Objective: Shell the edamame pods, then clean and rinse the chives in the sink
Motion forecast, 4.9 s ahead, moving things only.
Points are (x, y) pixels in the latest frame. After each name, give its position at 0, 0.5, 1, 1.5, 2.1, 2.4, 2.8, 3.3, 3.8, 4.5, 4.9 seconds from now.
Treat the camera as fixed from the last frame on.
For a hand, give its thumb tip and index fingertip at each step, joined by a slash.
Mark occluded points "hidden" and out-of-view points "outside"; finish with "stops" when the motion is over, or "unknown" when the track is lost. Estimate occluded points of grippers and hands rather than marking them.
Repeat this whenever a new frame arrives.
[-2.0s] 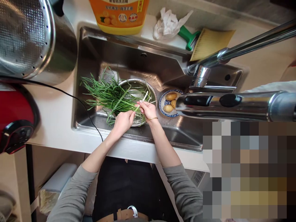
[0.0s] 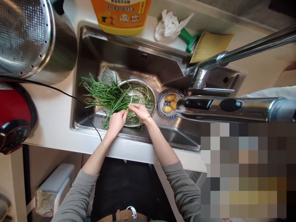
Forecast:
small bunch of chives: (130, 107) (137, 108) (137, 107) (134, 108) (137, 107) (139, 109) (142, 109) (140, 111) (143, 110) stops
left hand: (127, 113)/(127, 115) (128, 109)/(127, 113) (132, 114)/(132, 117) (130, 109)/(132, 114) (133, 108)/(132, 104) (139, 105)/(138, 101) (133, 95)/(132, 98) (141, 99)/(137, 105) (139, 98)/(139, 100) (142, 102)/(142, 98) (142, 106)/(140, 107)
right hand: (128, 105)/(129, 107) (136, 100)/(136, 101) (136, 96)/(136, 100) (140, 95)/(131, 98) (136, 98)/(134, 99) (137, 106)/(135, 104) (140, 109)/(138, 104) (135, 104)/(137, 103) (139, 101)/(138, 104) (139, 101)/(140, 105) (136, 110)/(136, 110)

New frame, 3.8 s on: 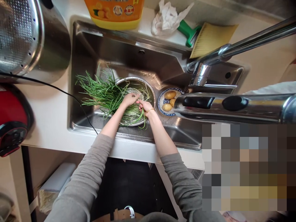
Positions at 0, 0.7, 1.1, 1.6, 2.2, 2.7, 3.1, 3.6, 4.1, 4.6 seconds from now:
small bunch of chives: (142, 109) (143, 110) (142, 110) (144, 109) (141, 111) (142, 111) (143, 112) (143, 112) (150, 116) (148, 114)
left hand: (138, 97)/(137, 98) (140, 101)/(140, 97) (140, 104)/(138, 106) (129, 90)/(130, 92) (132, 95)/(132, 94) (139, 96)/(141, 99) (130, 91)/(131, 91) (141, 100)/(142, 103) (134, 106)/(136, 106) (131, 101)/(131, 102)
right hand: (137, 100)/(137, 103) (137, 100)/(138, 104) (135, 109)/(134, 109) (140, 105)/(139, 107) (133, 102)/(134, 104) (138, 100)/(135, 105) (137, 105)/(135, 107) (139, 100)/(140, 105) (148, 98)/(143, 101) (140, 104)/(140, 106)

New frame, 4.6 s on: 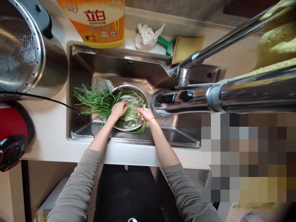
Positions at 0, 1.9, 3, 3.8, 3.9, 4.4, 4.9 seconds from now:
small bunch of chives: (144, 117) hidden hidden (138, 117) (140, 117) stops
left hand: (127, 107)/(127, 108) (117, 112)/(118, 113) (115, 118)/(114, 121) (118, 103)/(120, 109) (116, 101)/(120, 105) (122, 107)/(123, 102) (127, 112)/(129, 110)

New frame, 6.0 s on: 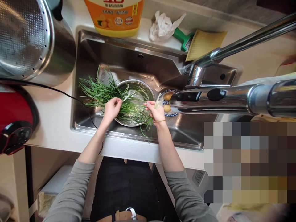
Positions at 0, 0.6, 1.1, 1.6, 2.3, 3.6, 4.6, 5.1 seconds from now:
small bunch of chives: (152, 112) (147, 112) (151, 114) (151, 113) (169, 111) (185, 122) (201, 107) (149, 111)
chrome faucet lever: hidden hidden hidden hidden (264, 87) (264, 87) (231, 83) (228, 93)
left hand: (122, 101)/(123, 102) (126, 100)/(127, 100) (131, 105)/(133, 105) (132, 100)/(131, 104) (118, 103)/(116, 106) (112, 91)/(113, 89) (152, 97)/(157, 98) (152, 96)/(154, 93)
right hand: (144, 102)/(144, 102) (143, 104)/(141, 107) (145, 107)/(143, 108) (144, 106)/(144, 107) (172, 101)/(166, 105) (200, 107)/(189, 110) (225, 83)/(221, 83) (155, 88)/(150, 87)

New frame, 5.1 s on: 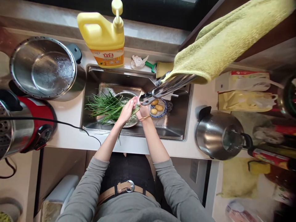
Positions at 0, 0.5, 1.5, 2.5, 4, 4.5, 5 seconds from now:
small bunch of chives: (136, 110) (131, 106) (130, 109) (127, 107) (132, 110) (133, 109) (135, 109)
left hand: (135, 100)/(138, 99) (133, 108)/(132, 115) (132, 107)/(131, 114) (131, 104)/(129, 110) (131, 102)/(128, 106) (133, 103)/(133, 102) (135, 105)/(134, 101)
right hand: (136, 95)/(134, 95) (135, 96)/(134, 92) (139, 94)/(136, 95) (132, 98)/(125, 100) (131, 101)/(130, 103) (131, 99)/(130, 102) (132, 100)/(129, 100)

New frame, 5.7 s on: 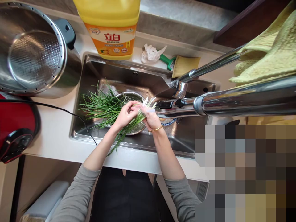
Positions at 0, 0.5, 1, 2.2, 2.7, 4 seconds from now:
small bunch of chives: (139, 117) (139, 116) (139, 117) (141, 117) (140, 117) (147, 124)
left hand: (140, 110)/(140, 106) (139, 110)/(139, 106) (138, 111)/(139, 108) (139, 105)/(136, 108) (138, 102)/(137, 107) (125, 114)/(126, 111)
right hand: (138, 104)/(133, 105) (137, 105)/(133, 106) (136, 106)/(133, 106) (136, 107)/(136, 112) (137, 104)/(135, 108) (156, 107)/(160, 116)

